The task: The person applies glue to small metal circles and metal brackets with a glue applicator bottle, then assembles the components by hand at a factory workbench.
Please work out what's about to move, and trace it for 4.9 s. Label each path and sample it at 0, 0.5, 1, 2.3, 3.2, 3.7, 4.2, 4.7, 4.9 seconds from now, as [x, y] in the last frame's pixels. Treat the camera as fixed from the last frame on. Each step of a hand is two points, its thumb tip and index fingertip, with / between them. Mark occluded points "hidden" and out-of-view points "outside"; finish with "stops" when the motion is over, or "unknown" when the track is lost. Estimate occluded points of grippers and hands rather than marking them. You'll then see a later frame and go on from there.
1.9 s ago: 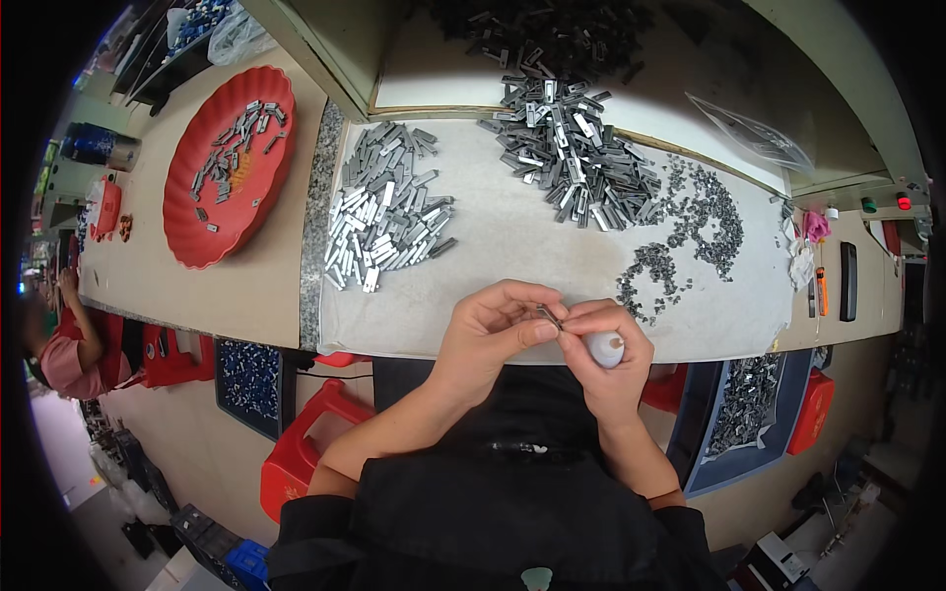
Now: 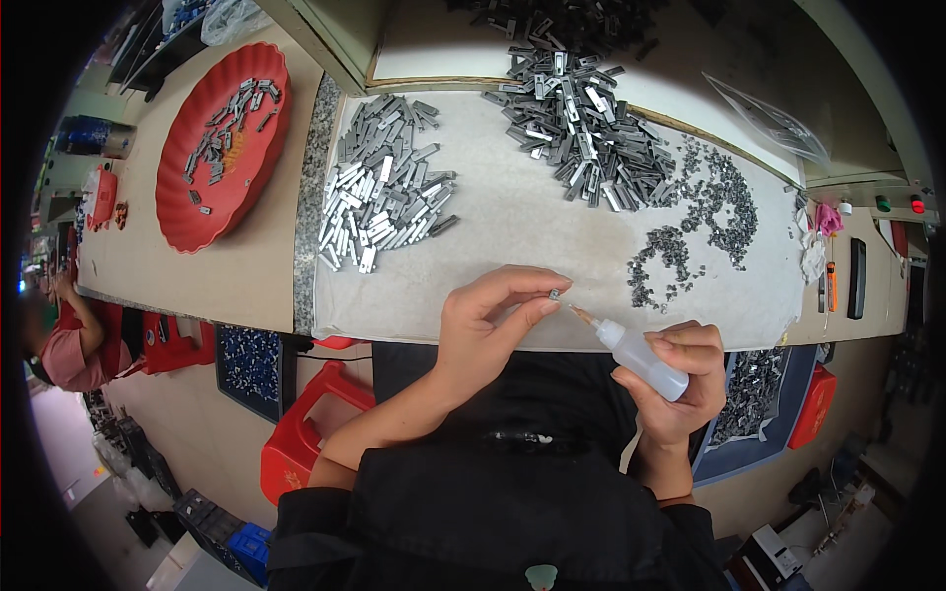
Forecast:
translucent glue applicator bottle: [641, 359] [698, 333] [719, 245] [628, 314] [611, 317] [626, 312] [618, 304] stops
silver metal bracket: hidden [541, 293] [546, 294] [569, 302] [569, 305] [567, 301] [568, 296] [545, 276] [547, 275]
right hand: [604, 373]/[656, 349] [673, 341]/[713, 322] [705, 242]/[713, 236] [596, 319]/[598, 298] [585, 321]/[594, 300] [579, 304]/[584, 296] [576, 299]/[584, 290] [576, 299]/[580, 291] [573, 297]/[574, 288]

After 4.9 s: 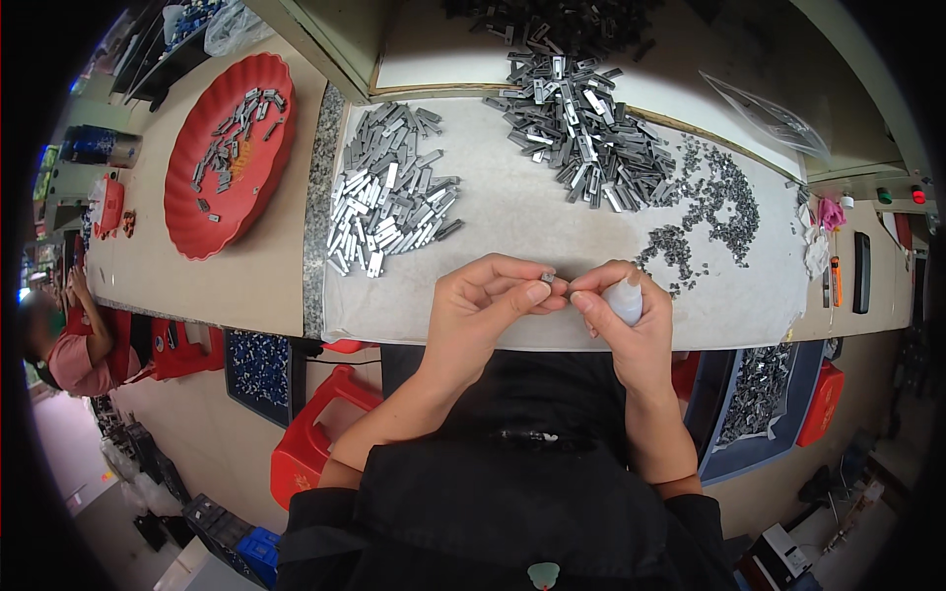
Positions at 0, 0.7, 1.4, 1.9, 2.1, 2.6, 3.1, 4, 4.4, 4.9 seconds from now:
translucent glue applicator bottle: [624, 300] [686, 318] [667, 318] [691, 352] [671, 369] [650, 367] [692, 321] [736, 265] [721, 231] [714, 233]
silver metal bracket: [548, 276] [462, 252] stops
silver metal bracket: hidden hidden [553, 262] [565, 299] [564, 298] [566, 299] [566, 299] [550, 293] stops
left hand: [541, 289]/[544, 272] [569, 211]/[569, 195] [544, 274]/[556, 249] [555, 308]/[558, 291] [554, 310]/[562, 289] [558, 311]/[566, 290] [556, 310]/[563, 289] [545, 305]/[547, 284] stops
right hand: [576, 297]/[577, 289] [646, 309]/[650, 299] [655, 332]/[671, 282] [660, 373]/[714, 336] [630, 391]/[695, 356] [609, 389]/[670, 355] unknown

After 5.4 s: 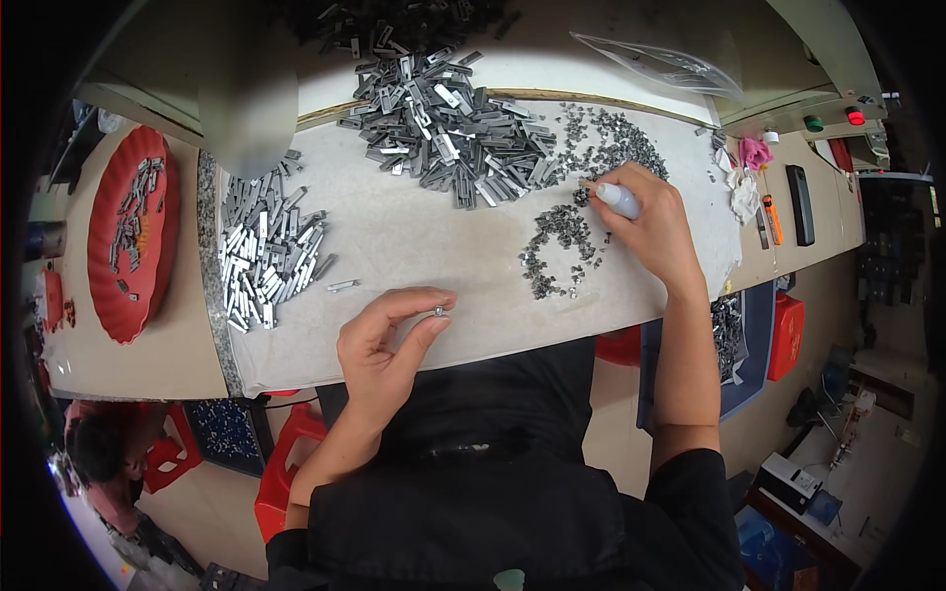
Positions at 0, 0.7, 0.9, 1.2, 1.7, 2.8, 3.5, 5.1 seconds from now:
translucent glue applicator bottle: [616, 199] [540, 305] [522, 309] [522, 309] [517, 302] [520, 300] [603, 289] [590, 343]
silver metal bracket: [440, 310] [459, 310] [459, 311] [462, 310] [459, 305] [458, 300] hidden [352, 257]
tiny metal circle: hidden [478, 309] [462, 311] [465, 310] [461, 305] [461, 298] hidden hidden
left hand: [436, 322]/[435, 301] [451, 321]/[450, 301] [456, 322]/[452, 301] [455, 322]/[454, 301] [452, 315]/[451, 296] [447, 309]/[443, 293] [373, 278]/[382, 255] [442, 314]/[450, 292]
right hand: [602, 204]/[606, 188] [498, 310]/[495, 296] [479, 320]/[477, 304] [483, 317]/[478, 301] [479, 315]/[476, 298] [471, 298]/[478, 289] [557, 285]/[562, 277] [554, 362]/[599, 321]

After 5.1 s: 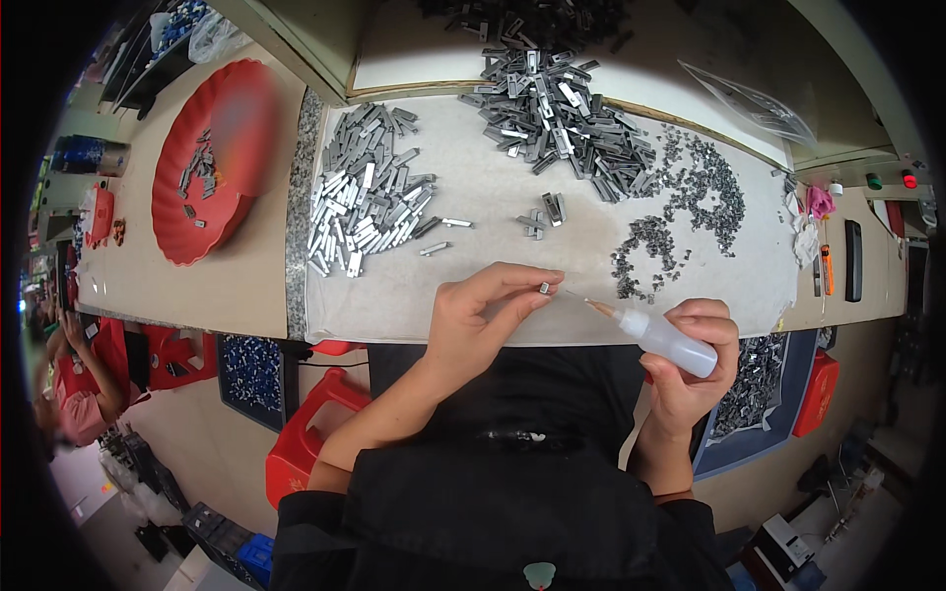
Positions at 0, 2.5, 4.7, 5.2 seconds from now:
translucent glue applicator bottle: [668, 343] [725, 240] [698, 217] [698, 217]
right hand: [633, 355]/[679, 324] [704, 232]/[710, 228] [687, 224]/[690, 205] [686, 222]/[689, 206]

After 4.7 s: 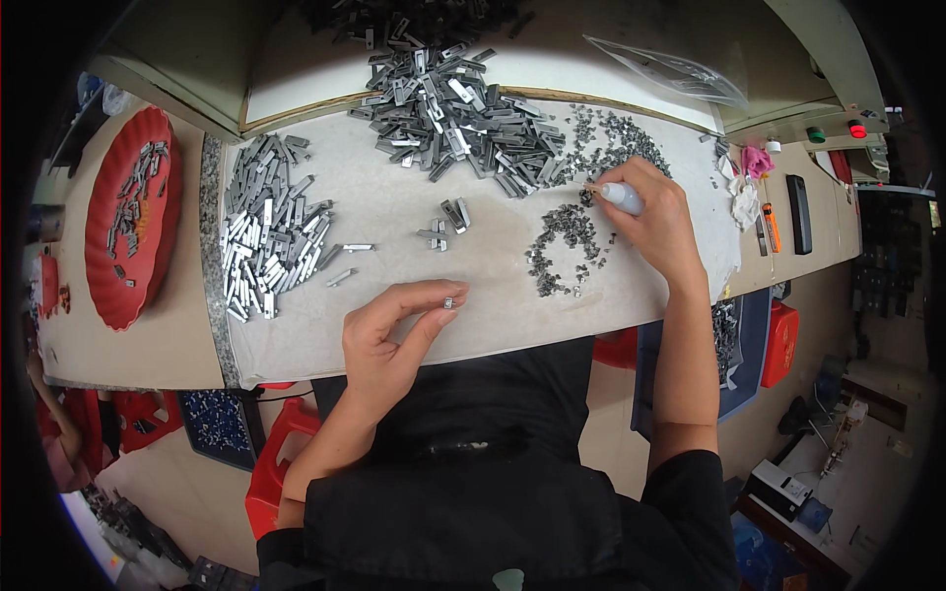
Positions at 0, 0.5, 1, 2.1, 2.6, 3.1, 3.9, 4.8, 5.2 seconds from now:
translucent glue applicator bottle: [621, 197] [620, 196] [614, 193] [531, 300] [516, 303] [528, 286] [516, 284] [519, 308] [498, 321]
silver metal bracket: hidden [452, 301] hidden [472, 300] [477, 300] [467, 296] [452, 292] [467, 295] [462, 289]
tiny metal circle: hidden hidden hidden [477, 296] [480, 299] [471, 295] [453, 292] [470, 295] [467, 297]
right hand: [610, 205]/[610, 185] [608, 204]/[609, 187] [603, 199]/[605, 183] [503, 315]/[496, 291] [501, 316]/[498, 290] [490, 304]/[489, 289] [465, 293]/[468, 289] [483, 312]/[488, 292] [470, 308]/[480, 293]

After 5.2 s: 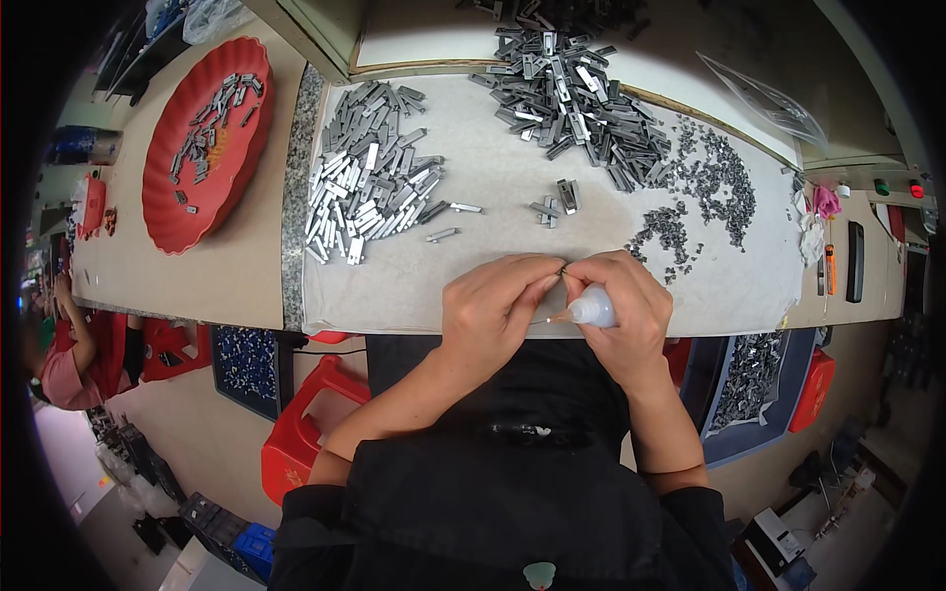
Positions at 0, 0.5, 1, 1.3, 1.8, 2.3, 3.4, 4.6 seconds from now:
translucent glue applicator bottle: [591, 307] [588, 321] [597, 328] [621, 284] [617, 279] [620, 281] [637, 296] [662, 288]
silver metal bracket: [562, 270] [557, 276] [555, 282] [549, 271] [556, 280] [554, 281] hidden [609, 268]
left hand: [544, 280]/[551, 266] [544, 280]/[549, 266] [537, 288]/[544, 272] [537, 284]/[542, 267] [537, 285]/[544, 269] [533, 289]/[541, 274] [523, 274]/[533, 256] [593, 285]/[599, 271]
right hand: [565, 291]/[582, 276] [562, 291]/[579, 279] [563, 294]/[579, 280] [572, 277]/[574, 269] [566, 279]/[567, 279] [566, 281]/[567, 280] [592, 285]/[598, 275] [615, 278]/[624, 264]

